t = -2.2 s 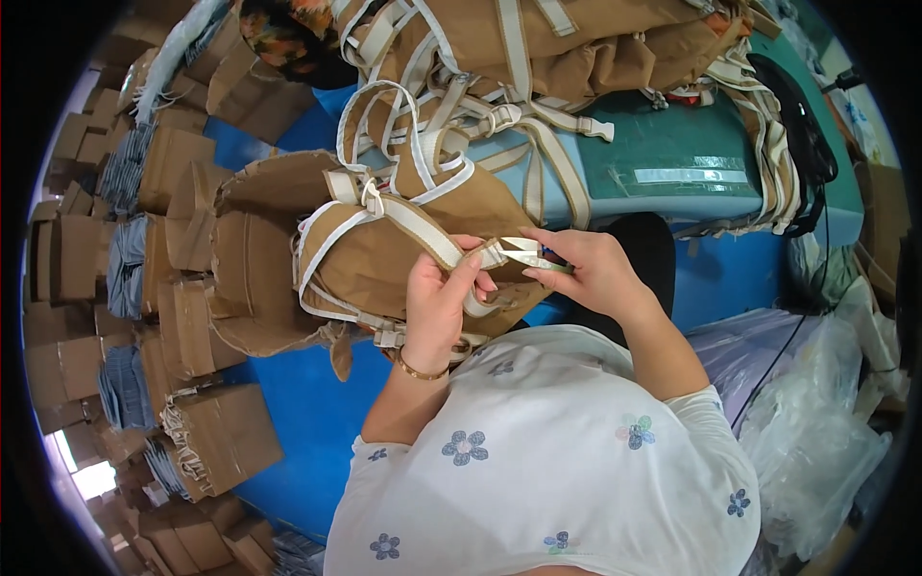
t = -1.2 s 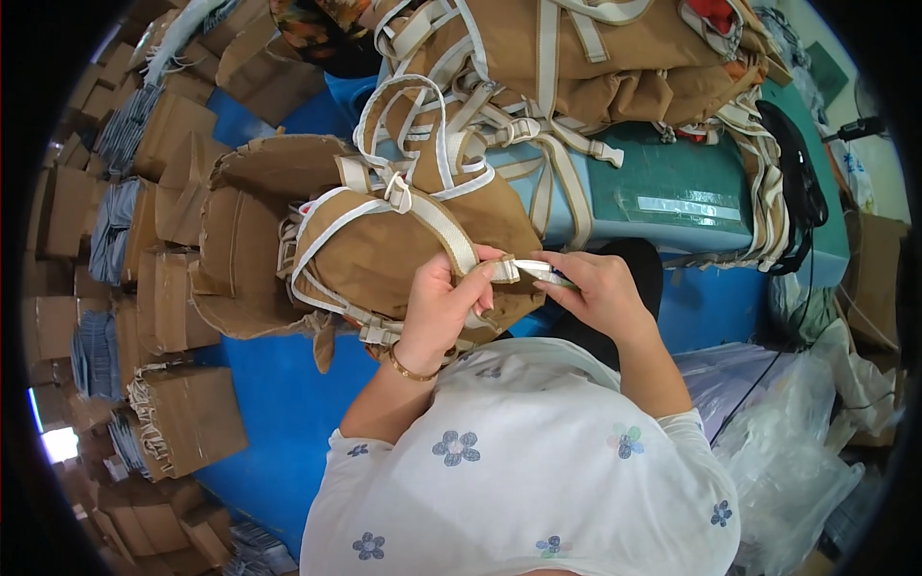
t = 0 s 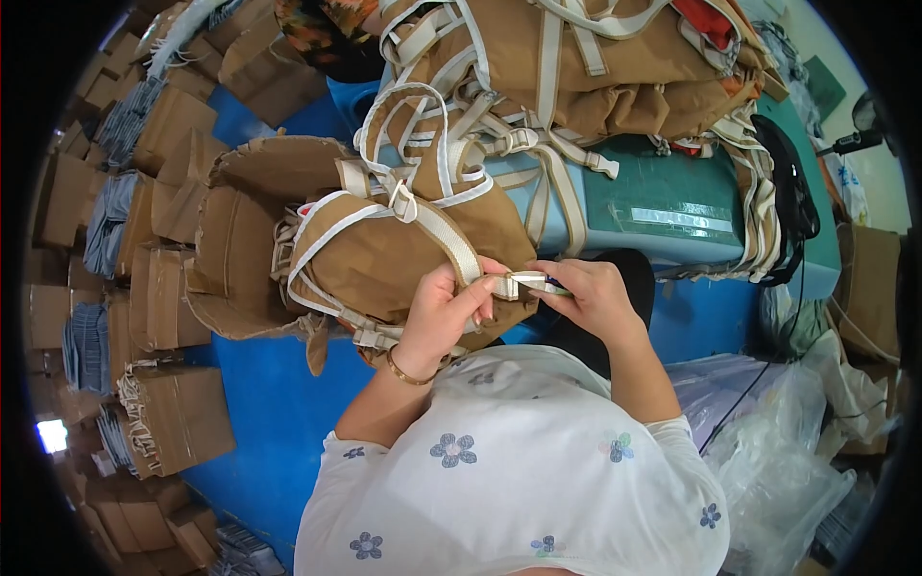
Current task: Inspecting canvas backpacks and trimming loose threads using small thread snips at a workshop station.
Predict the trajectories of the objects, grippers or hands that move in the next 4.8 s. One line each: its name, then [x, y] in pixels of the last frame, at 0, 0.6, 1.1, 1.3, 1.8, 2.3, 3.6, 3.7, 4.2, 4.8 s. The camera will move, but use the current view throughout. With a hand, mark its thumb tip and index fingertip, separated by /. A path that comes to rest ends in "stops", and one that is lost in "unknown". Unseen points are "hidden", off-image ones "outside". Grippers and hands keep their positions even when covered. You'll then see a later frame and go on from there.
tan canvas backpack with orange panel and white straps: [406, 259] [405, 262] [404, 255] [428, 265] [411, 266] [397, 276] [403, 274] [404, 269] [411, 266] [403, 260]
small thread snips: [543, 284] [548, 283] [577, 264] [536, 270] [521, 270] [545, 275] [545, 287] [543, 280] [557, 260] [524, 298]
left hand: [491, 283]/[500, 272] [494, 283]/[503, 272] [495, 275]/[503, 262] [497, 280]/[499, 269] [490, 278]/[486, 272] [508, 280]/[512, 277] [504, 272]/[513, 272] [498, 261]/[508, 261] [511, 261]/[517, 251] [459, 220]/[473, 219]
right hand: [543, 295]/[538, 269] [550, 295]/[545, 268] [555, 276]/[555, 255] [509, 283]/[510, 265] [501, 276]/[499, 268] [522, 278]/[519, 261] [519, 293]/[525, 275] [514, 288]/[520, 268] [533, 265]/[533, 254] [502, 320]/[508, 294]

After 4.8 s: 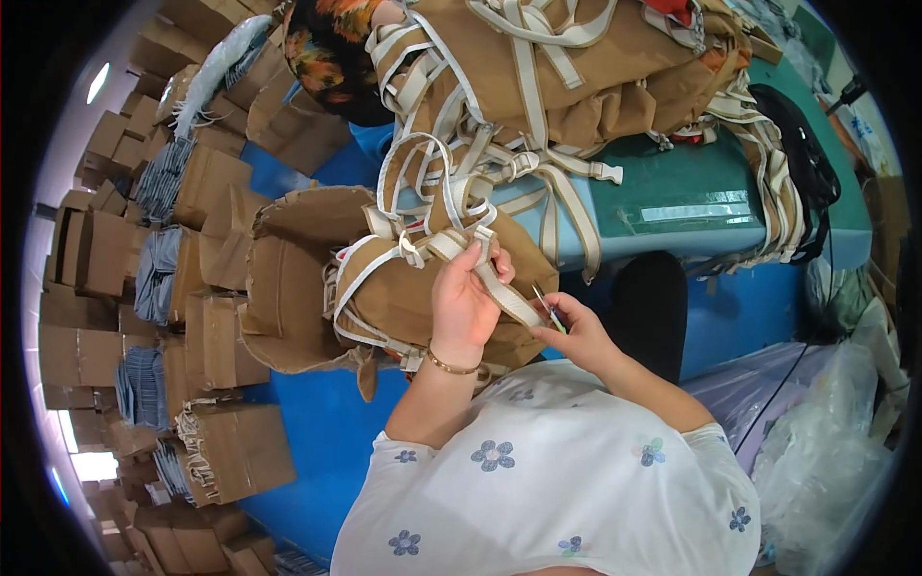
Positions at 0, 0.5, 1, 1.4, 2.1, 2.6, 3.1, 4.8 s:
tan canvas backpack with orange panel and white straps: [429, 288] [473, 288] [456, 284] [450, 285] [429, 297] [439, 292] [435, 283] [445, 287]
small thread snips: [550, 311] [574, 278] [573, 256] [585, 249] [618, 244] [581, 229] [559, 260] [545, 270]
left hand: [470, 246]/[483, 243] [460, 245]/[453, 202] [538, 296]/[535, 278] [522, 275]/[511, 240] [565, 306]/[560, 267] [532, 268]/[521, 247] [491, 243]/[503, 243] [508, 263]/[511, 270]
right hand: [531, 335]/[535, 309] [553, 302]/[552, 288] [549, 267]/[550, 261] [557, 265]/[561, 244] [597, 248]/[592, 243] [555, 248]/[555, 241] [542, 272]/[546, 237] [543, 288]/[542, 258]

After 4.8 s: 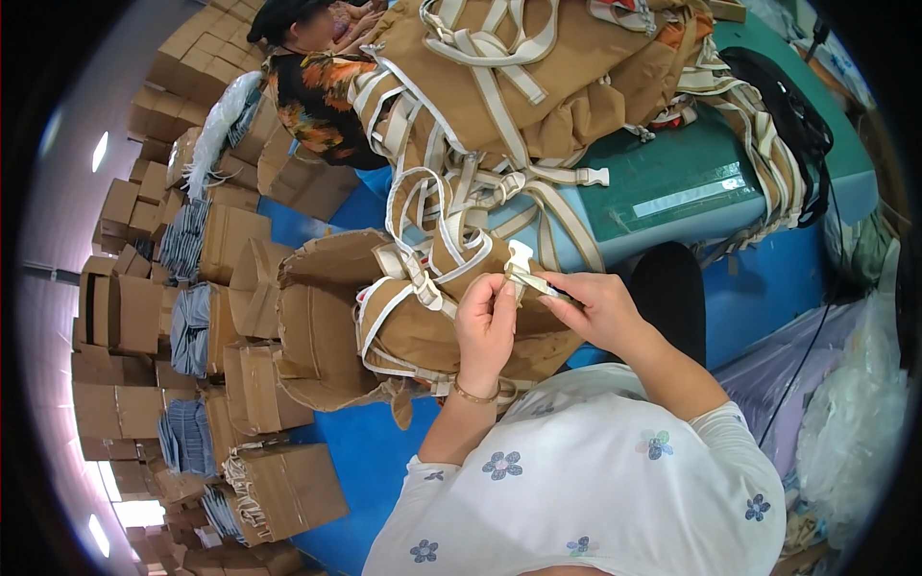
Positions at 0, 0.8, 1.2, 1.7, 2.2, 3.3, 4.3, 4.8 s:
small thread snips: [545, 287] [547, 288] [567, 266] [570, 277] [569, 271] [575, 269] [560, 286] [561, 284]
left hand: [509, 286]/[514, 291] [509, 287]/[511, 291] [515, 291]/[520, 296] [535, 291]/[533, 304] [539, 290]/[540, 303] [511, 284]/[525, 275] [519, 287]/[523, 285] [518, 284]/[523, 282]
right hand: [545, 304]/[540, 275] [546, 303]/[541, 276] [549, 280]/[551, 257] [546, 292]/[553, 259] [553, 289]/[555, 252] [558, 284]/[564, 250] [566, 303]/[557, 269] [567, 303]/[559, 268]

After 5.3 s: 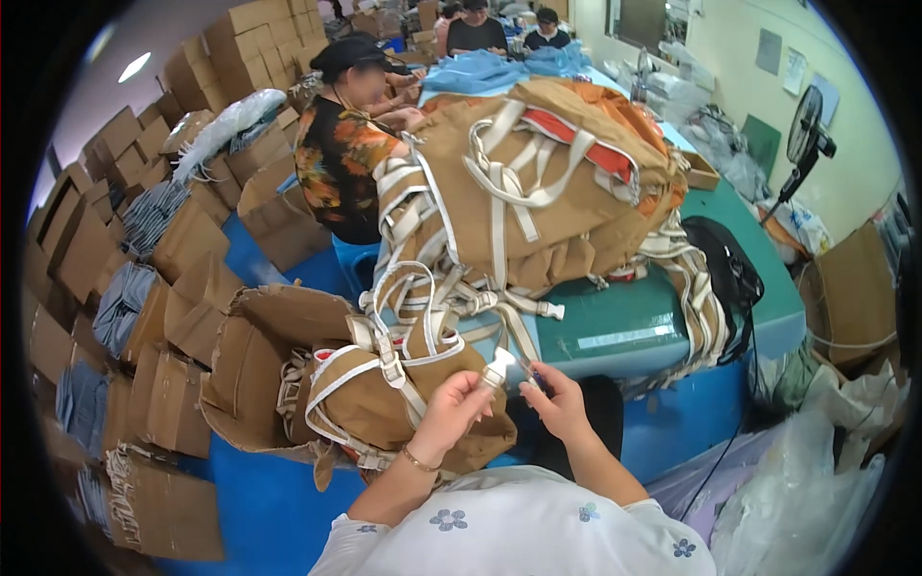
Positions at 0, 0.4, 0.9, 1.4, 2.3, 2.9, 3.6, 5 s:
small thread snips: [536, 380] [535, 383] [552, 367] [546, 365] [532, 397] [538, 409] [589, 356] [617, 316]
left hand: [486, 389]/[489, 387] [503, 403]/[504, 402] [499, 404]/[500, 404] [490, 403]/[494, 400] [448, 468]/[455, 466] [427, 441]/[407, 437] [463, 460]/[460, 440] [450, 450]/[458, 429]
right hand: [520, 392]/[523, 366] [516, 392]/[516, 373] [534, 377]/[535, 360] [534, 376]/[531, 365] [519, 406]/[526, 399] [526, 414]/[533, 410] [578, 360]/[592, 340] [502, 441]/[504, 421]

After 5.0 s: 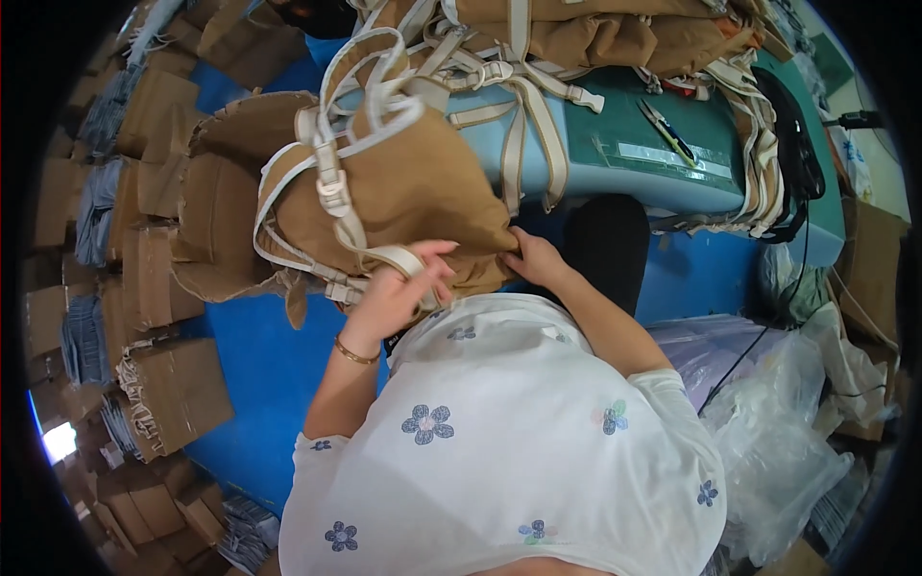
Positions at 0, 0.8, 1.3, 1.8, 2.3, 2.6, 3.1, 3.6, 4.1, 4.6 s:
tan canvas backpack with orange panel and white straps: [392, 199] [372, 211] [370, 204] [358, 210] [354, 212] [359, 213] [361, 216] [359, 213] [344, 213] [240, 281]
left hand: [437, 274]/[449, 245] [472, 207]/[482, 198] [469, 251]/[454, 189] [421, 237]/[345, 166] [416, 245]/[417, 213] [416, 271]/[419, 240] [425, 277]/[431, 250] [443, 289]/[427, 233] [344, 222]/[312, 187] [151, 290]/[125, 267]
right hand: [503, 257]/[507, 232] [481, 303]/[476, 270] [470, 248]/[467, 230] [480, 242]/[492, 233] [462, 250]/[483, 238] [464, 242]/[474, 235] [472, 247]/[472, 239] [477, 251]/[479, 243] [451, 313]/[443, 307] [461, 248]/[451, 223]

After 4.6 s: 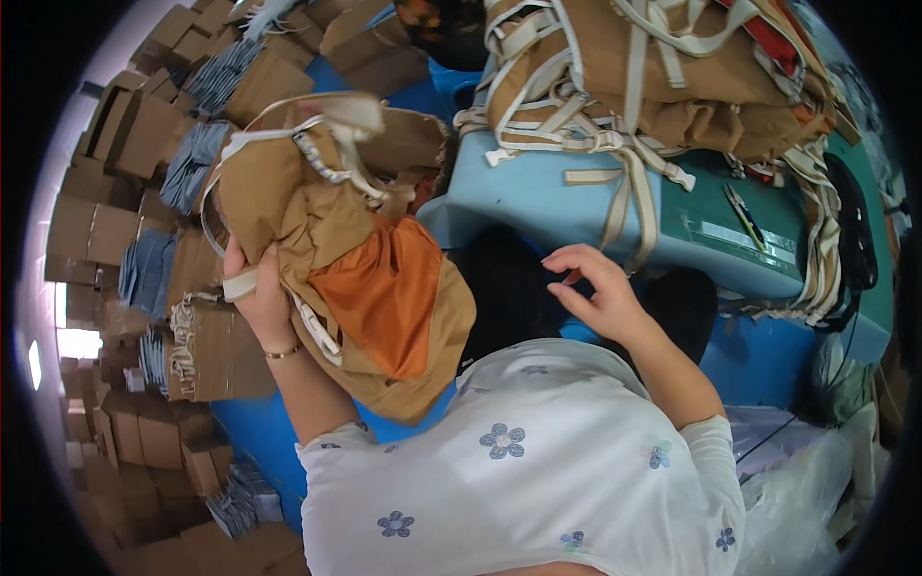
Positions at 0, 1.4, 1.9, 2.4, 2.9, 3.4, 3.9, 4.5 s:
tan canvas backpack with orange panel and white straps: [353, 266] [551, 291] [551, 296] [553, 302] [550, 298] [553, 288] stops
left hand: [265, 245]/[243, 217] [403, 274]/[403, 241] [444, 306]/[450, 280] [448, 306]/[437, 264] [482, 298]/[475, 260] [484, 274]/[486, 263] [501, 276]/[484, 254] [500, 276]/[481, 260]
right hand: [556, 289]/[553, 265] [719, 274]/[687, 248] [703, 336]/[685, 310] [564, 325]/[542, 297] [523, 331]/[502, 305] [486, 319]/[461, 306] [491, 320]/[461, 311] [489, 327]/[467, 327]

